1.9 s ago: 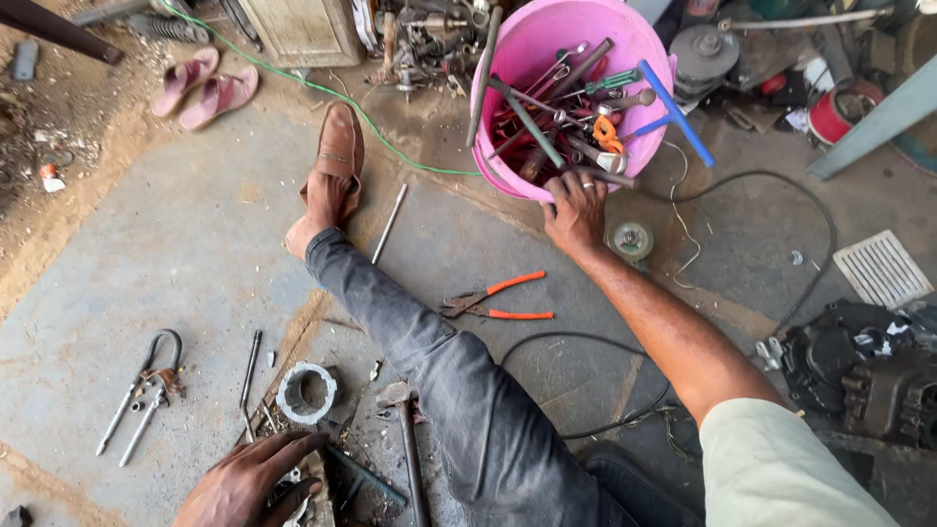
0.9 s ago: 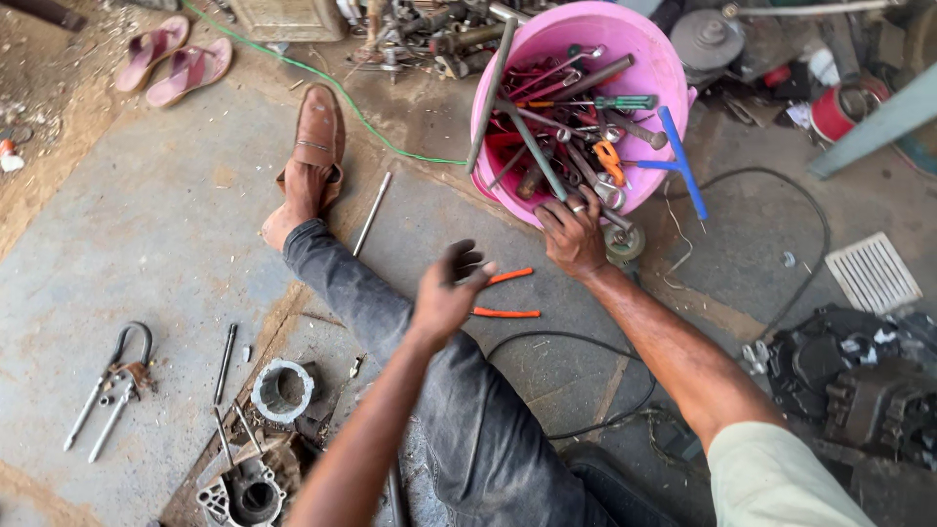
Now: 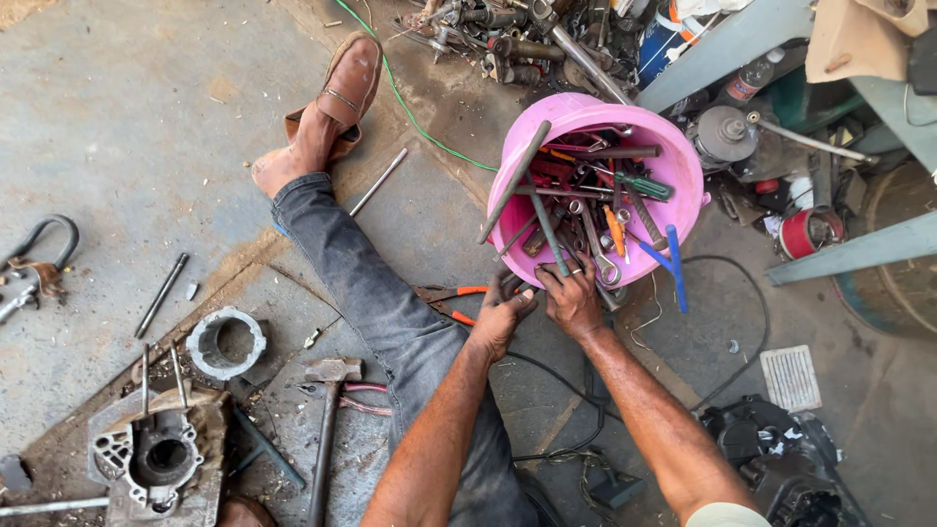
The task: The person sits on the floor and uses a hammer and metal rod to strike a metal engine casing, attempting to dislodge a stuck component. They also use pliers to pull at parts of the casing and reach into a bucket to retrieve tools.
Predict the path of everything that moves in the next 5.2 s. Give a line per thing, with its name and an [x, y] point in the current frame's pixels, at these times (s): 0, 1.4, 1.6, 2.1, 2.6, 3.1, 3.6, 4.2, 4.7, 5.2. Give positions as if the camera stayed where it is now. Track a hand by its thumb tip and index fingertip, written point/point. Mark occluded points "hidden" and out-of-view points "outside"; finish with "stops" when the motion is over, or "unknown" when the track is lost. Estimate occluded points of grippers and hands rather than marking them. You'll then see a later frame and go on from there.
pink plastic tool bucket: [597, 193] [578, 201] [574, 207] [577, 204] [575, 209] [587, 223] stops
left hand: [529, 295]/[514, 266] [514, 271]/[501, 262] [498, 266]/[503, 270] [504, 273]/[506, 271] [511, 281]/[514, 278] [509, 282]/[508, 278] [513, 280]/[511, 279] [515, 281]/[507, 280] [519, 279]/[512, 280] [525, 288]/[523, 285]
right hand: [552, 288]/[540, 271] [547, 302]/[530, 273] [547, 301]/[526, 275] [561, 307]/[533, 283] [568, 314]/[537, 290] [577, 196]/[569, 180] [565, 164]/[569, 149] [571, 174]/[573, 166] [581, 169]/[581, 174] [588, 212]/[586, 200]

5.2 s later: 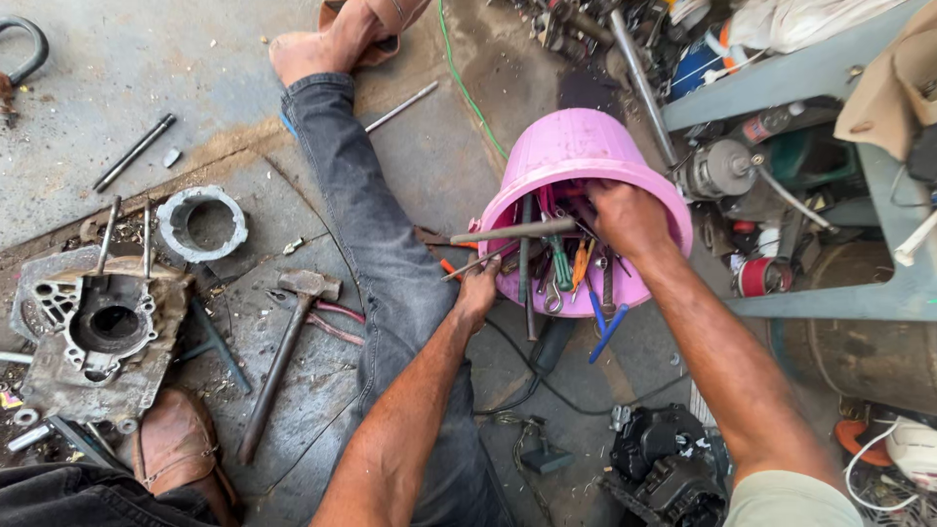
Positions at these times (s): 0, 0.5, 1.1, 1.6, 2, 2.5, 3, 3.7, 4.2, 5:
small pliers with yellow and red handles: hidden hidden hidden hidden [603, 206] [608, 224] [525, 395] [498, 362] stops
right hand: [589, 204]/[592, 192] [614, 242]/[612, 229] [612, 206]/[606, 198] [571, 197]/[581, 176] [612, 223]/[604, 206] [621, 254]/[622, 242] [577, 392]/[568, 387] [597, 253]/[595, 237] [569, 167]/[581, 159] [599, 213]/[602, 196]

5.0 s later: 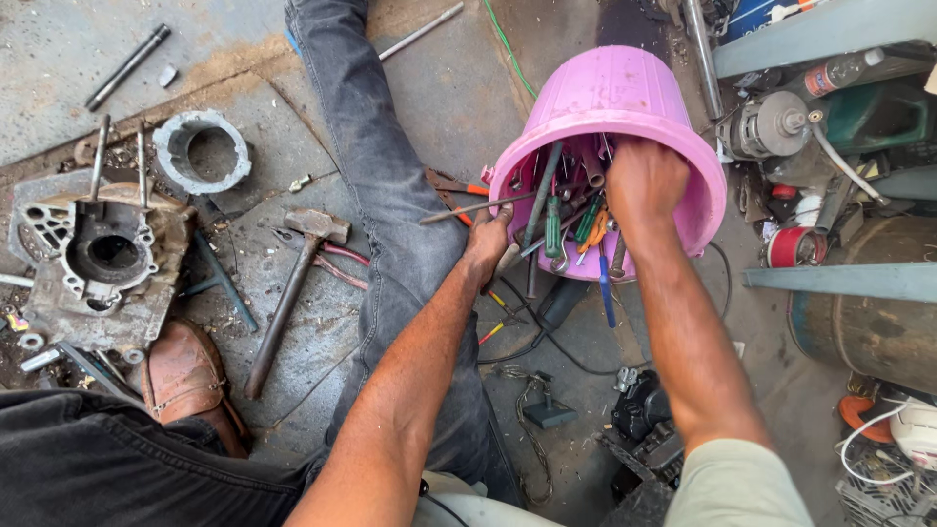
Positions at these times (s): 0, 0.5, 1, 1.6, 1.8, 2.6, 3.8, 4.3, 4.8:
pink plastic tool bucket: [608, 161] [598, 165] [604, 159] [604, 155] [608, 159] outside [609, 112] [601, 128] [601, 128]
orange-handled long-nose pliers: hidden [613, 319] [499, 341] [485, 341] stops
grey T-handle socket wrench: [504, 262] [504, 262] [504, 262] [499, 275] [518, 270] outside hidden hidden hidden
left hand: [508, 202]/[500, 196] [502, 207]/[500, 200] [506, 198]/[502, 189] [503, 201]/[501, 194] [516, 210]/[510, 193] [550, 113]/[534, 64] outside outside outside
right hand: [627, 152]/[632, 132] [657, 329]/[655, 321] [524, 333]/[531, 334] [477, 289]/[485, 283] [504, 297]/[516, 292] [619, 90]/[650, 64] [363, 36]/outside unknown

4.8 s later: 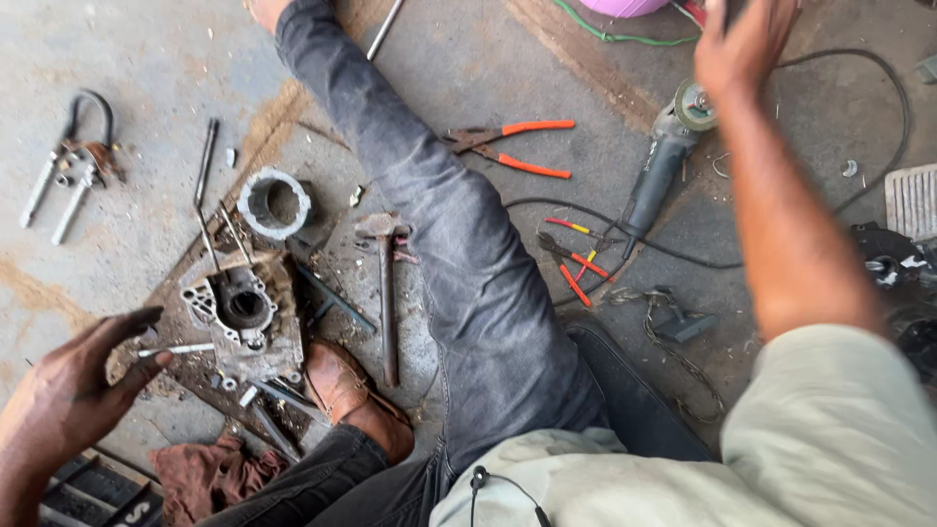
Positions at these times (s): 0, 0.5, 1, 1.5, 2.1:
orange-handled long-nose pliers: [568, 263] [550, 250] [578, 192] [443, 280] [224, 449]
metal engine casing: [246, 315] [246, 315] [246, 315] [214, 347] [249, 326]
left hand: [169, 357]/[153, 311] [177, 367]/[159, 321] [177, 369]/[154, 318] [140, 412]/[108, 368] [207, 425]/[157, 401]

